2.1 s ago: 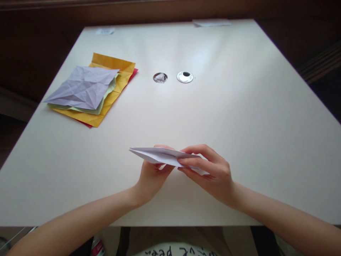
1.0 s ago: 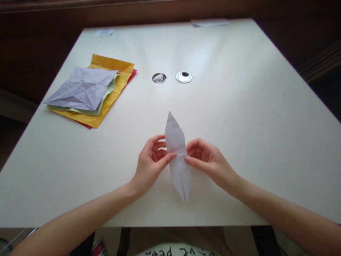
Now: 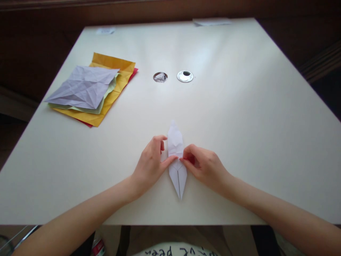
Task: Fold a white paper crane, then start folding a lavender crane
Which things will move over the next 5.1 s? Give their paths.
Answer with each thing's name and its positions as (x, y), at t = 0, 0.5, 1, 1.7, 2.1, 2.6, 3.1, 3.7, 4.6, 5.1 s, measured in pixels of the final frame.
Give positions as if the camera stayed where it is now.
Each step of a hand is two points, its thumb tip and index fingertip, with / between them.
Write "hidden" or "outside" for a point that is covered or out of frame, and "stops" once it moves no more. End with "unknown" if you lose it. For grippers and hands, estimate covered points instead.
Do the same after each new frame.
white folded paper crane: (177, 159) (177, 160) (178, 159) (177, 157) (176, 157) (180, 158) (189, 180) (181, 179) (177, 182) (178, 191)
left hand: (173, 155)/(169, 140) (175, 157)/(176, 142) (176, 156)/(179, 141) (179, 180)/(178, 142) (178, 187)/(179, 142) (172, 164)/(179, 154) (179, 163)/(179, 176) (184, 171)/(173, 180) (186, 165)/(185, 171) (186, 176)/(176, 185)
right hand: (183, 158)/(186, 160) (181, 157)/(176, 145) (180, 154)/(174, 138) (179, 173)/(174, 140) (183, 183)/(175, 141) (189, 179)/(176, 144) (191, 168)/(184, 179) (190, 158)/(194, 156) (187, 162)/(191, 151) (184, 161)/(185, 171)

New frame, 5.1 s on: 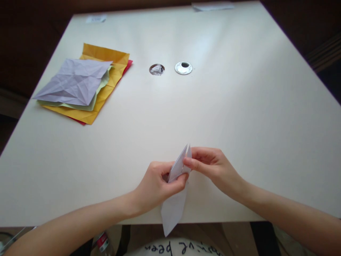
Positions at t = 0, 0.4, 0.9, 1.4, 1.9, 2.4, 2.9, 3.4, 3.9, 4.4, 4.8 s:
white folded paper crane: (176, 191) (177, 194) (179, 194) (180, 195) (179, 198) (179, 195) (174, 176) (180, 171) (180, 159) stops
left hand: (185, 175)/(174, 184) (187, 180)/(173, 186) (190, 181)/(183, 191) (190, 179)/(186, 191) (192, 182)/(192, 195) (191, 181)/(191, 193) (179, 155)/(177, 161) (186, 163)/(187, 167) (186, 163)/(191, 173) (188, 167)/(196, 180) (192, 173)/(194, 187)
right hand: (183, 160)/(184, 170) (192, 151)/(186, 162) (193, 152)/(184, 150) (181, 167)/(186, 173) (191, 153)/(187, 171) (192, 150)/(188, 164) (180, 167)/(187, 177) (185, 155)/(194, 169) (185, 158)/(191, 172) (185, 157)/(193, 173) (186, 162)/(189, 174)

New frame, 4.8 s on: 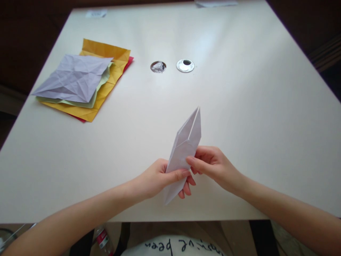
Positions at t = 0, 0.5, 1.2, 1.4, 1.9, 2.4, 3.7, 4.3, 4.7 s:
white folded paper crane: (182, 155) (192, 149) (188, 163) (192, 162) (192, 177) (182, 165) (182, 160) (183, 168) (180, 166)
left hand: (193, 171)/(194, 185) (193, 177)/(196, 182) (187, 161)/(192, 169) (180, 154)/(185, 151) (181, 164)/(189, 156) (174, 151)/(174, 150) (176, 150)/(169, 150) (175, 150)/(171, 150) (180, 155)/(179, 142)
right hand: (187, 159)/(190, 172) (189, 151)/(197, 167) (184, 157)/(192, 168) (188, 150)/(194, 160) (185, 155)/(193, 166) (195, 138)/(196, 151) (187, 150)/(194, 152) (189, 149)/(194, 146) (186, 154)/(185, 135)

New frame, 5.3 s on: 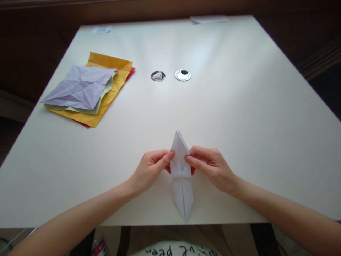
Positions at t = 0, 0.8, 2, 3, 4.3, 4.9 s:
white folded paper crane: (181, 175) (181, 175) (181, 174) (179, 163) (184, 162) (180, 165)
left hand: (175, 153)/(182, 164) (181, 159)/(177, 165) (182, 162)/(185, 169) (174, 152)/(176, 165) (175, 163)/(185, 157) (172, 157)/(176, 155)
right hand: (185, 158)/(192, 169) (181, 160)/(182, 158) (182, 164)/(180, 155) (192, 153)/(185, 149) (188, 151)/(196, 152) (187, 158)/(183, 153)

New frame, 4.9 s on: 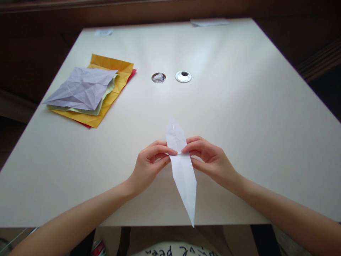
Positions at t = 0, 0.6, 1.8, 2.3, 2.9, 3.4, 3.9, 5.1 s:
white folded paper crane: (181, 165) (180, 140) (180, 147) (176, 149) (181, 152) (176, 146) (176, 145) (177, 130)
left hand: (173, 157)/(177, 155) (176, 157)/(175, 158) (178, 158)/(168, 162) (178, 158)/(178, 155) (184, 161)/(178, 160) (176, 138)/(171, 147) (179, 140)/(169, 144) (186, 144)/(181, 149)
right hand: (188, 158)/(183, 153) (187, 156)/(188, 157) (185, 156)/(194, 161) (186, 162)/(192, 156) (184, 161)/(191, 163) (181, 146)/(186, 147) (181, 145)/(184, 145) (183, 147)/(189, 156)

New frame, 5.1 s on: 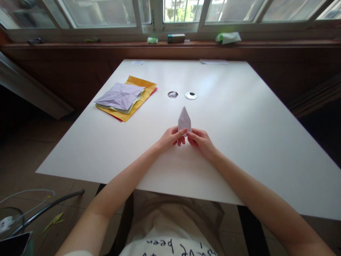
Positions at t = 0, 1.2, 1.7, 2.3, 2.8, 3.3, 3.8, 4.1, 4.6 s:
white folded paper crane: (184, 122) (188, 130) (188, 135) (186, 141) (182, 144) (185, 144) stops
left hand: (189, 129)/(185, 137) (186, 126)/(182, 136) (192, 129)/(189, 137) (191, 131)/(192, 130) (186, 130)/(190, 132) (189, 136)/(192, 133) (189, 136)/(191, 136) (189, 135)/(191, 135) (185, 129)/(184, 130)
right hand: (187, 131)/(190, 141) (192, 131)/(196, 141) (192, 132)/(196, 140) (189, 134)/(191, 139) (185, 138)/(189, 142) (190, 142)/(190, 143) (190, 144)/(190, 145) (190, 144)/(190, 144) (189, 139)/(192, 143)

